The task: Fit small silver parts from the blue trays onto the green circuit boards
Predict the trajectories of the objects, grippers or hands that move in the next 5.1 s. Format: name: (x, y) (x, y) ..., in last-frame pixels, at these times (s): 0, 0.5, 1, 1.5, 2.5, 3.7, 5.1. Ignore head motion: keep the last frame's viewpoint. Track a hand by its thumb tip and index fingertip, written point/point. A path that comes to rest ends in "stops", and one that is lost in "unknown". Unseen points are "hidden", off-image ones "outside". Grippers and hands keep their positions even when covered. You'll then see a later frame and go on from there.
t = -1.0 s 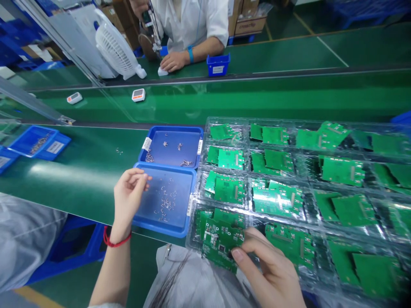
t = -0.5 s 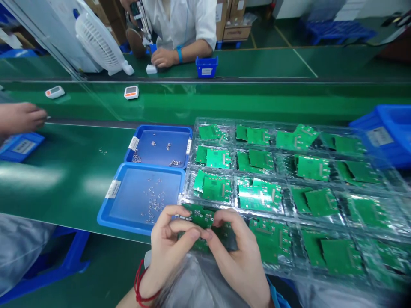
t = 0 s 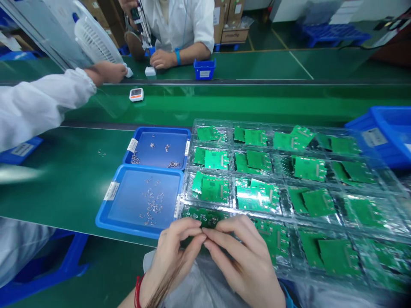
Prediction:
green circuit board: (204, 224) (206, 225) (203, 227) (198, 227) (196, 226) (192, 228) (192, 235)
small silver spring contact: hidden (203, 229) (203, 243) (199, 242) (208, 235) (207, 215) (210, 217)
left hand: (201, 235)/(198, 224) (199, 234)/(200, 222) (200, 241)/(190, 220) (197, 234)/(185, 214) (202, 235)/(189, 211) (194, 233)/(176, 219) (196, 239)/(192, 227)
right hand: (210, 238)/(204, 232) (209, 234)/(202, 233) (215, 241)/(205, 245) (206, 243)/(200, 248) (214, 233)/(210, 237) (211, 215)/(212, 225) (216, 220)/(212, 228)

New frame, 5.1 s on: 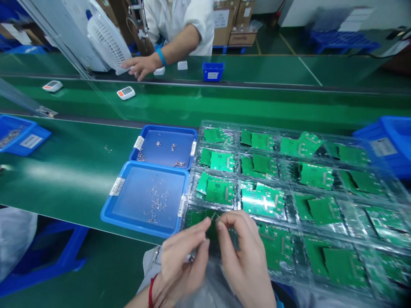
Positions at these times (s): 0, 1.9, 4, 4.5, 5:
green circuit board: (200, 235) (200, 178) (218, 134) stops
green circuit board: hidden hidden (276, 221) (265, 226) (256, 230)
left hand: (201, 240)/(200, 227) (201, 179)/(195, 187) unknown

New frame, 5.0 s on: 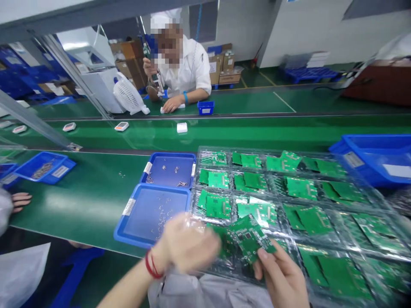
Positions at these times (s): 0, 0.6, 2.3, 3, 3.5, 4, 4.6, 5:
green circuit board: (251, 239) (251, 238) (240, 225) (243, 242) (231, 249) (228, 257) (224, 247) (222, 246)
small silver spring contact: hidden hidden hidden hidden (236, 257) (250, 250) (254, 255) (252, 253)
right hand: (258, 247)/(256, 246) (260, 245)/(254, 235) (246, 228)/(249, 245) (240, 260)/(227, 241) (241, 259)/(233, 252) (254, 249)/(247, 244) (255, 252)/(249, 253) (251, 252)/(246, 251)

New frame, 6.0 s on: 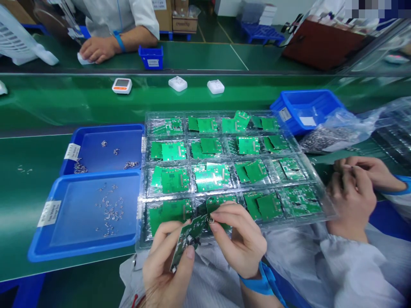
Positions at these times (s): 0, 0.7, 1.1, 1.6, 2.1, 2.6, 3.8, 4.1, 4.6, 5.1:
green circuit board: (189, 240) (194, 240) (201, 244) (201, 243) (184, 242) (202, 222) (199, 219) (199, 217) (199, 217) (163, 225)
small silver spring contact: (211, 219) (203, 216) (202, 221) (201, 218) hidden hidden hidden hidden hidden hidden
left hand: (191, 241)/(193, 224) (188, 243)/(194, 229) (188, 249)/(204, 242) (191, 250)/(203, 245) (172, 256)/(175, 233) (95, 189)/(98, 187) (86, 184)/(88, 183) (88, 191)/(93, 181) (95, 206)/(93, 209) (144, 242)/(142, 253)
right hand: (213, 219)/(210, 218) (207, 214)/(204, 219) (205, 216)/(201, 224) (204, 218)/(197, 219) (194, 228)/(196, 239) (210, 222)/(212, 227) (207, 218)/(209, 226) (208, 219)/(209, 228) (207, 219)/(208, 227) (175, 223)/(176, 237)

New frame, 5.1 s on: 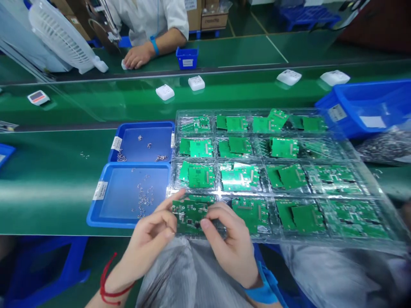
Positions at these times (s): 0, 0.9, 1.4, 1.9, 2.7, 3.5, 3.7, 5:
green circuit board: (194, 215) (198, 211) (202, 211) (202, 211) (202, 213) (208, 223) (210, 224) (196, 146)
small silver spring contact: (175, 231) (195, 222) (203, 223) (203, 225) (216, 204) (214, 204) (216, 206) hidden
left hand: (177, 227)/(173, 237) (197, 217)/(195, 224) (207, 229)/(208, 229) (203, 224)/(204, 230) (194, 227)/(197, 232) unknown
right hand: (205, 216)/(206, 228) (201, 219)/(197, 223) (204, 223)/(205, 223) (213, 230)/(206, 223) (221, 204)/(217, 208) (219, 206)/(215, 212) (221, 207)/(217, 213) (243, 217)/(239, 221)

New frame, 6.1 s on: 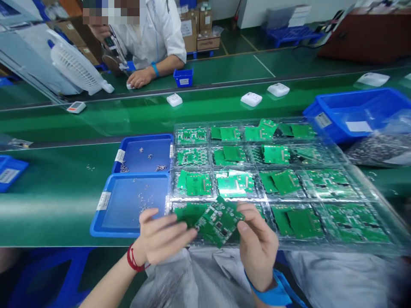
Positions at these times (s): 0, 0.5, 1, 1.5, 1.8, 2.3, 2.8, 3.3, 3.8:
green circuit board: (219, 222) (232, 235) (236, 234) (236, 233) (236, 233) (236, 234) (234, 232) (229, 229) (230, 228)
left hand: (180, 219)/(188, 226) (179, 163)/(183, 161) (187, 164)/(188, 149) (192, 155)/(180, 140) (194, 156)/(182, 150) (180, 150)/(181, 140) (174, 146)/(170, 143) (147, 158)/(149, 153) (141, 155)/(144, 153)
right hand: (239, 218)/(236, 225) (249, 219)/(243, 229) (252, 218)/(247, 229) (253, 218)/(246, 228) (252, 218)/(247, 227) (252, 218)/(246, 227) (250, 218)/(245, 227) (246, 217)/(240, 225) (246, 216)/(241, 224)

